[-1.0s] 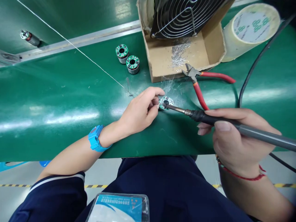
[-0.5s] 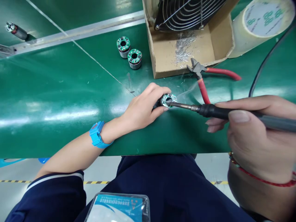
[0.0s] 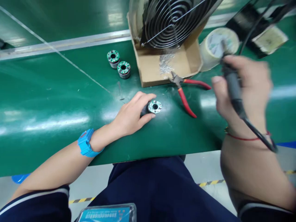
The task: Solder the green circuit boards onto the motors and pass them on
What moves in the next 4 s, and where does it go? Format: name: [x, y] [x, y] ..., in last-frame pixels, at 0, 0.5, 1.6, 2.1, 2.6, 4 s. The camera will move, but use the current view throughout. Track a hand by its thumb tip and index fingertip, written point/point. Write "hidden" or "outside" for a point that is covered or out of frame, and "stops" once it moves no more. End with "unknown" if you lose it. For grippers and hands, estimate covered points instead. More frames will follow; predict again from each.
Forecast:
soldering iron: [209, 99] [213, 87] [206, 84] [226, 79] [221, 76] [209, 113]
motor with green circuit board: [154, 107] [154, 107] hidden [62, 7] hidden hidden
motor with green circuit board: hidden [95, 4] [95, 4] [95, 4] [82, 6] [168, 126]
left hand: [151, 114]/[156, 97] [155, 116]/[155, 103] [154, 113]/[154, 95] [79, 27]/[69, 17] [92, 15]/[85, 13] [174, 140]/[173, 116]

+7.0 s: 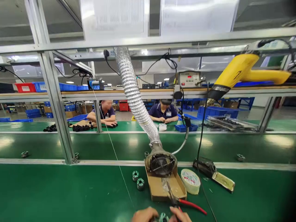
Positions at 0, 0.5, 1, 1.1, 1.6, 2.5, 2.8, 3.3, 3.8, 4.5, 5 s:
soldering iron: hidden outside outside outside outside [212, 204] [205, 208] outside [201, 203] [204, 205] [201, 203]
red-handled cutting pliers: [183, 203] [183, 203] [183, 203] [183, 203] [183, 203] [183, 203] [186, 204] outside [184, 199] stops
motor with green circuit board: [163, 218] [165, 215] [165, 215] [165, 215] [167, 217] outside outside outside [151, 201] [125, 151] [119, 151]
motor with green circuit board: [147, 154] [147, 154] [147, 154] [147, 154] [147, 154] [147, 154] [147, 154] [147, 154] [147, 154] [147, 154] [124, 148]
thin silver solder wire: [113, 148] [113, 148] [125, 161] [127, 163] [130, 171] stops
left hand: [160, 218]/[160, 212] [153, 213]/[156, 217] [157, 214]/[159, 221] [157, 216]/outside [161, 218]/outside outside/[166, 206] outside/[167, 215] outside/[166, 218] [155, 199]/[151, 184] [131, 149]/[127, 146] [113, 151]/[109, 149]

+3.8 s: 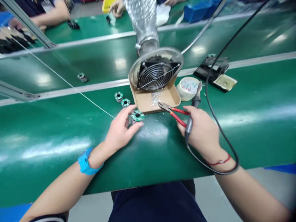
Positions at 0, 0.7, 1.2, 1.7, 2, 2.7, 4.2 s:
soldering iron: [193, 111] [197, 112] [194, 111] [206, 115] [209, 135] [169, 143] [180, 143]
motor with green circuit board: [137, 116] [102, 76] [93, 77] stops
motor with green circuit board: [83, 77] [83, 77] [69, 70] [114, 112] [145, 129] [150, 138] [161, 151]
left hand: [140, 120]/[136, 107] [104, 70]/[99, 67] [76, 78]/[65, 77] [116, 117]/[114, 110] [150, 139]/[146, 126] [153, 146]/[147, 136] [169, 165]/[165, 144]
right hand: [177, 121]/[182, 110] [187, 105]/[186, 96] [185, 105]/[184, 96] [195, 107]/[195, 99] [185, 124]/[185, 110] [152, 143]/[157, 121] [163, 142]/[158, 129]

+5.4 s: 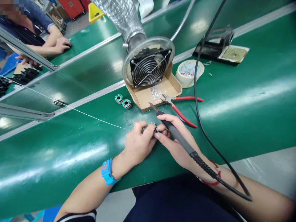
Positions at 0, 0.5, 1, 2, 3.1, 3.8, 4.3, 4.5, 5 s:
soldering iron: [175, 132] [186, 134] [209, 133] [223, 99] [198, 118] [190, 104] [203, 96] [201, 96] [203, 101]
red-handled cutting pliers: [176, 103] [176, 103] [176, 103] [176, 103] [177, 126] [171, 103] [176, 103] stops
motor with green circuit board: [154, 130] [159, 127] [159, 127] [158, 127] [154, 128] [112, 108] [93, 80] [90, 89] [90, 89]
motor with green circuit board: [182, 42] [182, 42] [182, 42] [182, 42] [182, 42] [182, 42] [182, 42] [156, 68] [113, 112]
thin silver solder wire: [72, 108] [82, 99] [92, 102] [84, 113] stops
left hand: [152, 132]/[153, 126] [146, 127]/[150, 126] [148, 130]/[154, 126] [159, 132]/[160, 117] [160, 133]/[157, 122] [130, 105]/[123, 98] [105, 83]/[96, 79] [84, 90]/[72, 86] [115, 117]/[113, 108]
right hand: [157, 132]/[156, 117] [170, 129]/[162, 120] [196, 130]/[192, 127] [198, 100]/[198, 87] [191, 130]/[181, 118] [174, 110]/[178, 96] [191, 97]/[192, 79] [188, 98]/[188, 80] [187, 98]/[190, 86]

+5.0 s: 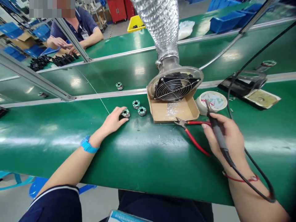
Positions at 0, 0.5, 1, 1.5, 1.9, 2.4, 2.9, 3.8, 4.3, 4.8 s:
soldering iron: [217, 133] [204, 152] [197, 152] [193, 155] [199, 155] [193, 159] [192, 161] [184, 158] [171, 154] [202, 164]
motor with green circuit board: [126, 113] [172, 152] [173, 156] [182, 158] [181, 157] [180, 161] [177, 161] [163, 146] [161, 140] [164, 141]
thin silver solder wire: [95, 90] [95, 90] [95, 90] [95, 90] [95, 90] [95, 90] [95, 90] [95, 90] [102, 103] [128, 95]
left hand: [127, 118]/[127, 110] [171, 162]/[173, 146] [175, 169]/[175, 150] [175, 172]/[175, 152] [175, 170]/[177, 152] [176, 176]/[177, 157] [175, 176]/[178, 157] [162, 147]/[162, 142] [148, 137]/[150, 130] [153, 139]/[159, 138]
right hand: [202, 125]/[208, 114] [181, 146]/[180, 129] [174, 148]/[171, 130] [176, 147]/[171, 137] [175, 149]/[174, 131] [175, 152]/[170, 140] [173, 155]/[169, 141] [164, 152]/[166, 137] [168, 144]/[160, 137] [191, 159]/[190, 151]

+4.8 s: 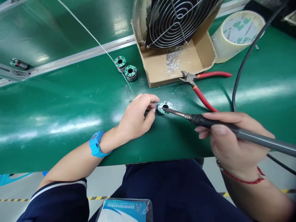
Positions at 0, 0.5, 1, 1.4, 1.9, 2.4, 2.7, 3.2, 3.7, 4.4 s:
soldering iron: [222, 127] [220, 126] [221, 120] [225, 99] [228, 83] [218, 103] [212, 105] [217, 79] [229, 80] [252, 82]
red-handled cutting pliers: [198, 82] [198, 82] [198, 82] [198, 82] [195, 90] [197, 108] [187, 111] [193, 78] [193, 86] [193, 86]
motor with green circuit board: [165, 108] [165, 108] [164, 108] [164, 108] [162, 107] [162, 109] [161, 110] [123, 61] [94, 49] [65, 37]
motor with green circuit board: hidden hidden hidden hidden hidden [120, 18] [120, 18] [120, 18] [120, 18] [98, 86]
thin silver solder wire: [99, 45] [94, 60] [71, 65] stops
left hand: [151, 109]/[159, 105] [155, 110]/[163, 108] [161, 114]/[166, 102] [162, 115]/[166, 98] [162, 115]/[165, 102] [167, 117]/[163, 104] [165, 117]/[163, 104] [132, 71]/[123, 59] [95, 33]/[78, 17] [112, 96]/[112, 86]
right hand: [203, 123]/[205, 114] [207, 121]/[207, 113] [209, 114]/[205, 109] unknown

